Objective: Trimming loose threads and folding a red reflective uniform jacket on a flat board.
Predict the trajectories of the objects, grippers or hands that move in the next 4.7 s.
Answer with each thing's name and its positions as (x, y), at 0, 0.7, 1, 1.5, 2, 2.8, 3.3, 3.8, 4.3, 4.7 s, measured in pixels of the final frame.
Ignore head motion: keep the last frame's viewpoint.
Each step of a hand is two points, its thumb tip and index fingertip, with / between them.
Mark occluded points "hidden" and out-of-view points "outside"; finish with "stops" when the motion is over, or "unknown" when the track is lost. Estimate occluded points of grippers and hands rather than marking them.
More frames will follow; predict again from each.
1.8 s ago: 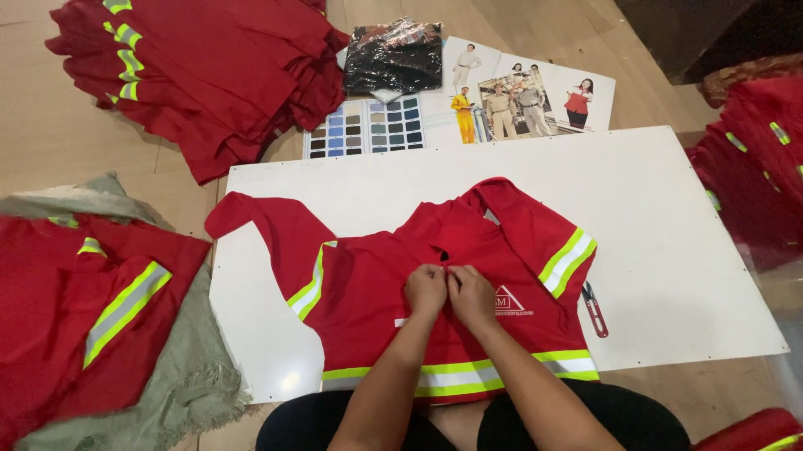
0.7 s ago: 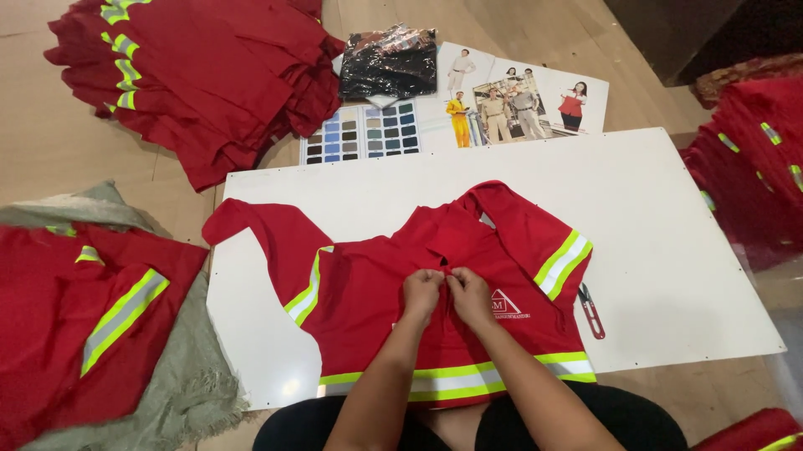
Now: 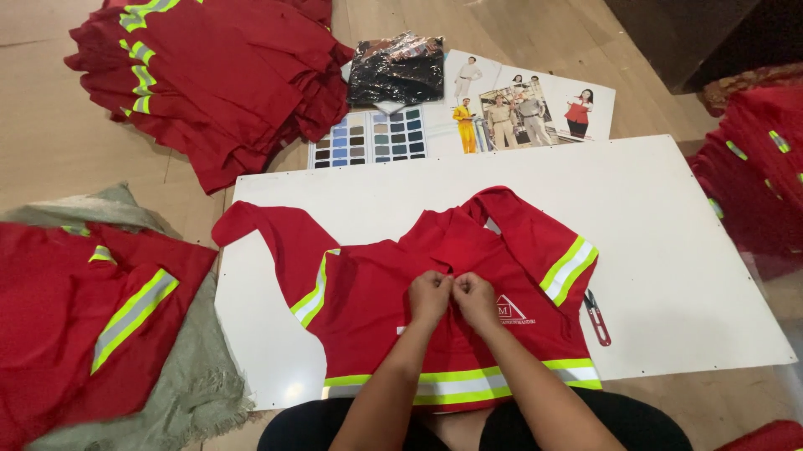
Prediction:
red jacket with reflective stripes: (445, 307) (445, 303) (443, 302) (442, 303) (441, 302) (445, 303) (442, 305) (446, 296) (445, 291) (429, 294)
left hand: (449, 281)/(447, 282) (442, 280)/(433, 270) (442, 279)/(434, 269) (439, 280)/(423, 261) (438, 281)/(425, 256) (495, 354)/(488, 314) (495, 373)/(486, 332) (411, 263)/(403, 246) (374, 267)/(354, 258) (336, 268)/(335, 276)
right hand: (451, 287)/(453, 288) (453, 282)/(455, 285) (454, 283)/(455, 284) (445, 282)/(449, 283) (451, 277)/(450, 278) (434, 258)/(450, 257) (430, 258)/(448, 258) (513, 230)/(510, 225) (508, 238)/(509, 242) (490, 249)/(487, 232)

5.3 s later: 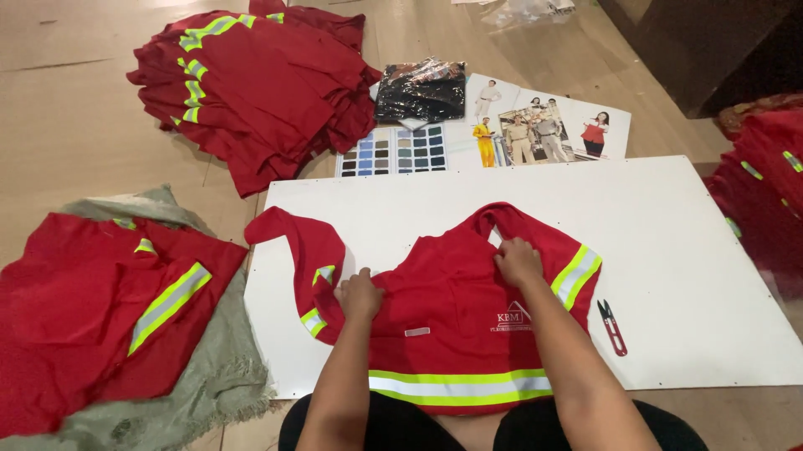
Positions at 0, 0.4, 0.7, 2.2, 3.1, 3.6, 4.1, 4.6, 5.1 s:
left hand: (379, 291)/(369, 277) (366, 273)/(369, 272) (379, 340)/(377, 332) (455, 304)/(450, 308) (441, 293)/(450, 292) (447, 295)/(456, 291) (444, 294)/(445, 302) (447, 301)/(445, 287) (447, 306)/(442, 304)
right hand: (496, 258)/(500, 255) (512, 267)/(525, 263) (527, 325)/(532, 315) (491, 294)/(480, 283) (463, 334)/(457, 330) (468, 313)/(464, 324) (457, 324)/(460, 311) (476, 315)/(476, 309) (498, 305)/(496, 300)

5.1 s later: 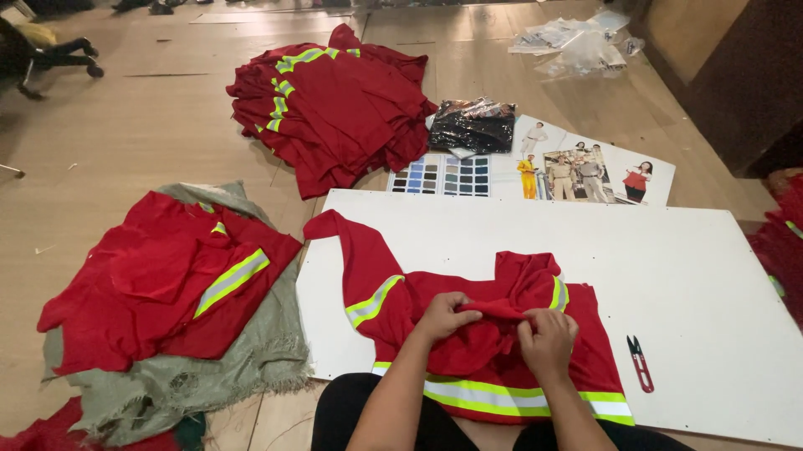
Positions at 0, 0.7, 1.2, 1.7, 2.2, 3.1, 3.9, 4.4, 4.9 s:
left hand: (477, 316)/(473, 314) (476, 321)/(467, 327) (471, 319)/(471, 312) (478, 313)/(477, 322) (478, 315)/(470, 320) (465, 333)/(466, 319) (466, 302)/(468, 304) (471, 303)/(473, 298) (469, 341)/(472, 336)
right hand: (526, 321)/(525, 317) (514, 323)/(514, 305) (515, 322)/(514, 311) (499, 331)/(501, 320) (488, 333)/(485, 324) (515, 323)/(505, 309) (499, 321)/(502, 318) (521, 310)/(519, 305) (518, 316)/(515, 310)

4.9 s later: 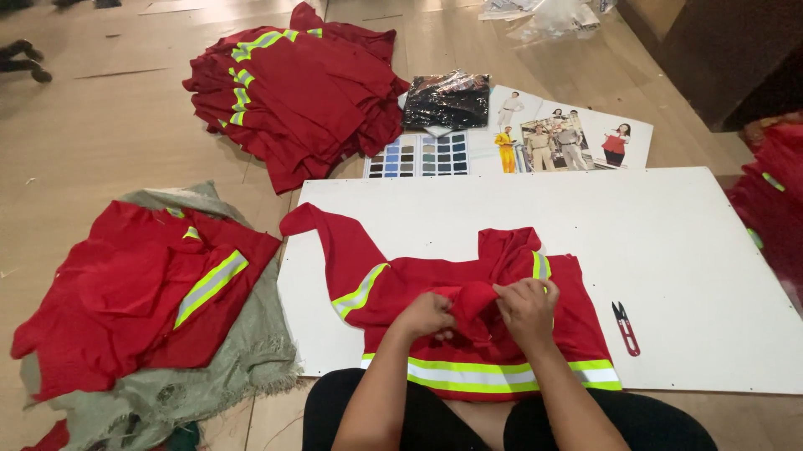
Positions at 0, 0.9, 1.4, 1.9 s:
left hand: (452, 323)/(455, 318) (467, 303)/(454, 302) (442, 287)/(445, 278) (465, 310)/(453, 289)
right hand: (499, 294)/(495, 289) (482, 298)/(486, 291) (494, 291)/(498, 290) (497, 293)/(498, 289)

